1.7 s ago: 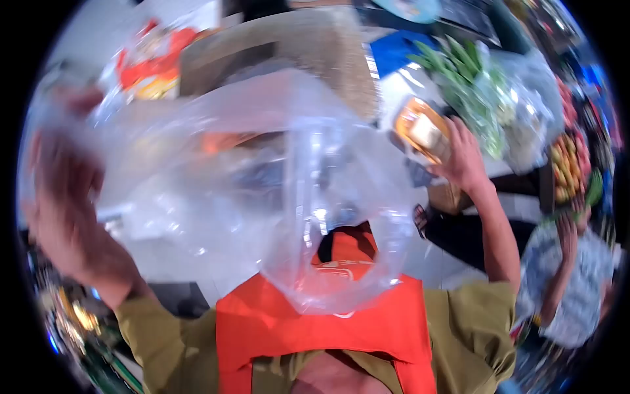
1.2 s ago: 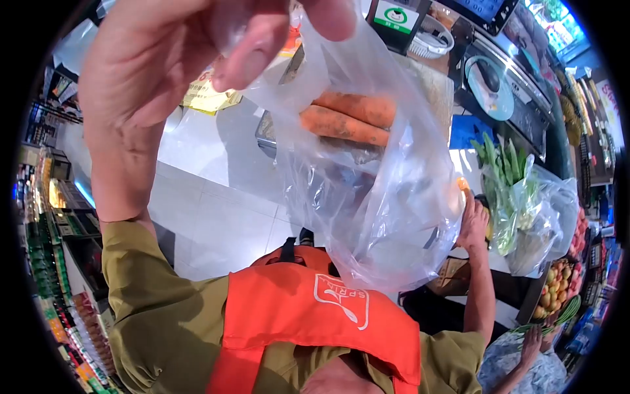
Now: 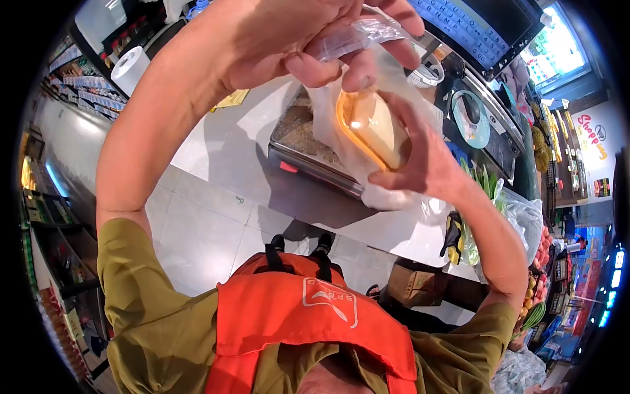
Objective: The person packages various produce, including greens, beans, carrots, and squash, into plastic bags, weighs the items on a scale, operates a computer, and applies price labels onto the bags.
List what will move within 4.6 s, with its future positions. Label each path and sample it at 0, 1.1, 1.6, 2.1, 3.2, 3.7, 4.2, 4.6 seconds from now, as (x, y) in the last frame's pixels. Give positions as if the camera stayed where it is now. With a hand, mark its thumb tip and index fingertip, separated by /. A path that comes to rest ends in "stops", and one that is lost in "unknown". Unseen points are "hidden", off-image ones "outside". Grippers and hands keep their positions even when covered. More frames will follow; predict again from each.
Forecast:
clear plastic bag with carrots: (369, 123) (389, 111) (390, 95) hidden (216, 71) stops
pair of orange carrots: hidden (354, 137) (356, 153) hidden (211, 110) stops
wrapped piece of orange squash: (374, 128) (377, 121) (358, 117) hidden hidden hidden hidden hidden
left hand: outside/(421, 37) outside unknown
right hand: (375, 180)/(385, 96) (442, 214)/(447, 173) (465, 37)/(454, 22) unknown

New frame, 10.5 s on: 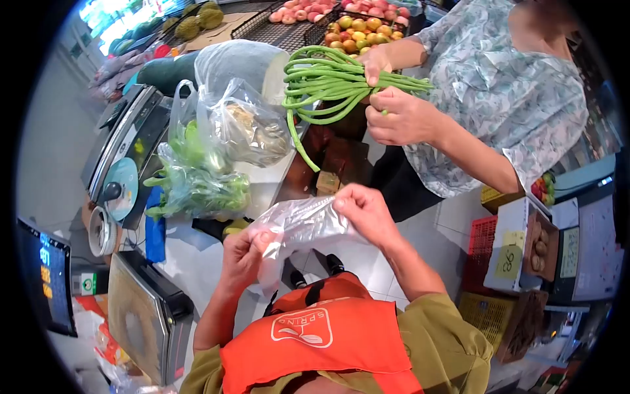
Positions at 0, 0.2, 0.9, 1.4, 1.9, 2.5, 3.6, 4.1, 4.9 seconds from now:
clear plastic bag: (298, 227) (306, 214) (292, 183) (258, 200) (285, 191) (344, 185) (332, 186) (338, 199) (332, 191)
left hand: (267, 234)/(276, 238) (251, 218)/(263, 213) (234, 186)/(251, 171) (201, 175)/(214, 168) (311, 217)/(293, 196) (338, 213)/(323, 192) (334, 192)/(327, 198) (339, 181)/(338, 194) (265, 184)/(277, 181)
right hand: (335, 203)/(336, 208) (341, 176)/(337, 178) (324, 205)/(303, 202) (325, 204)/(318, 211) (311, 183)/(307, 190) (342, 174)/(338, 179) (347, 181)/(339, 181) (339, 202)/(340, 196) (391, 171)/(388, 172)

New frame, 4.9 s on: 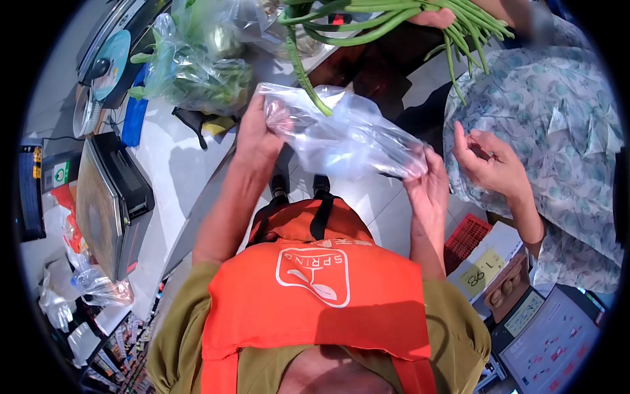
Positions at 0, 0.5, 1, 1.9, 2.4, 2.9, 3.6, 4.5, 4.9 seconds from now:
clear plastic bag: (343, 133) (354, 136) (338, 131) (360, 112) (357, 127) (338, 132) (359, 164) (300, 232) (130, 232)
bunch of long green beans: (404, 18) (404, 18) (404, 18) (404, 18) (404, 18) (404, 18) (356, 153) (221, 296) (120, 302)
left hand: (264, 90)/(280, 92) (313, 121)/(304, 119) (279, 72)/(298, 85) (294, 36)/(321, 41) (294, 32)/(314, 29) (283, 64)/(300, 46) (258, 161)/(284, 158) (236, 263)/(224, 253) (158, 300)/(88, 277)
right hand: (426, 147)/(422, 146) (424, 128)/(418, 133) (398, 152)/(403, 152) (429, 145)/(428, 149) (396, 172)/(379, 185) (422, 162)/(413, 155) (409, 178)/(420, 187) (268, 278)/(255, 234) (80, 352)/(65, 328)

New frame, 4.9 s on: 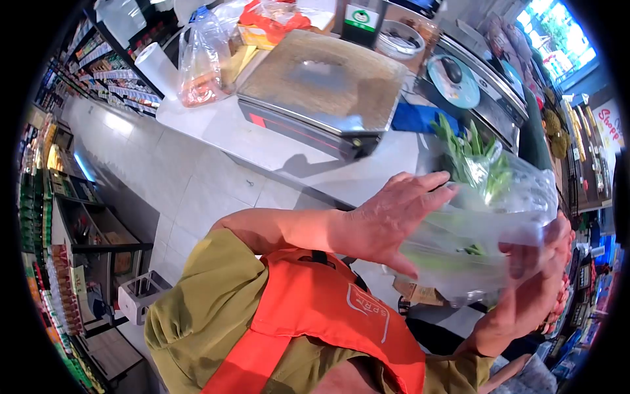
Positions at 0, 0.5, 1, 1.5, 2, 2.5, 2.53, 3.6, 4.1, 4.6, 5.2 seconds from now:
clear plastic bag: (472, 241) (416, 49) (338, 88) (340, 87) (339, 97) (335, 97) (321, 99) stops
bunch of long green beans: (458, 254) (387, 50) (336, 59) (342, 61) (339, 66) (333, 67) (316, 74) stops
left hand: (416, 270)/(455, 186) (321, 42)/(339, 15) (283, 64)/(307, 46) (281, 72)/(311, 41) (279, 85)/(309, 48) (263, 90)/(289, 47) (262, 91)/(289, 49) (255, 104)/(245, 61) (227, 120)/(226, 115) (234, 122)/(234, 120) (233, 123)/(236, 122)
right hand: (531, 263)/(539, 246) outside (340, 113)/(335, 100) (371, 128)/(365, 114) (389, 129)/(383, 118) (431, 143)/(426, 139) (438, 143)/(433, 139) (448, 75)/(456, 61) (447, 75)/(454, 60) (445, 74)/(451, 59) (446, 71)/(448, 59)

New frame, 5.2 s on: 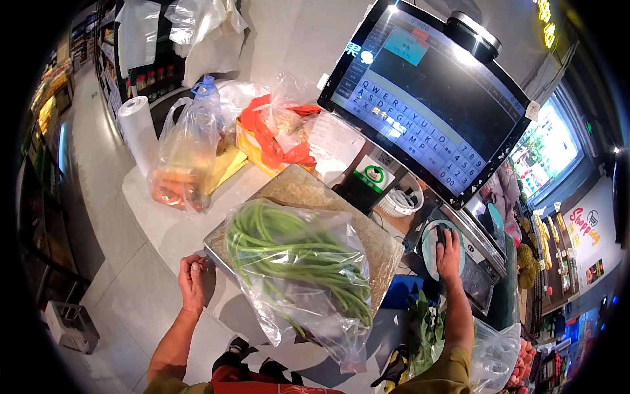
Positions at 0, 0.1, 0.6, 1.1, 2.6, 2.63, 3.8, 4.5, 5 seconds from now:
clear plastic bag: (300, 274) (300, 274) (300, 274) (300, 274) (300, 274) (300, 274) (300, 273) (312, 273) (193, 204)
bunch of long green beans: (293, 254) (293, 254) (293, 254) (293, 254) (293, 254) (293, 254) (287, 257) (309, 267) (184, 232)
black computer mouse: (442, 236) (442, 236) (442, 247) hidden (441, 251) (441, 251) (441, 251) (441, 251) hidden
white price label: hidden hidden hidden hidden (423, 303) (405, 290) (315, 248) hidden hidden
left hand: (196, 264)/(200, 259) (195, 263)/(200, 260) (198, 262)/(203, 261) (199, 258)/(205, 259) (264, 360)/(258, 329) (267, 364)/(262, 332) (265, 368)/(263, 346) (159, 205)/(211, 202) unknown
right hand: (441, 244)/(447, 230) (441, 244)/(447, 230) (437, 267)/(441, 257) (357, 365)/(364, 356) (411, 321)/(407, 321) (402, 308)/(396, 309) (387, 278)/(399, 268) (383, 354)/(390, 315) (271, 129)/(270, 140)

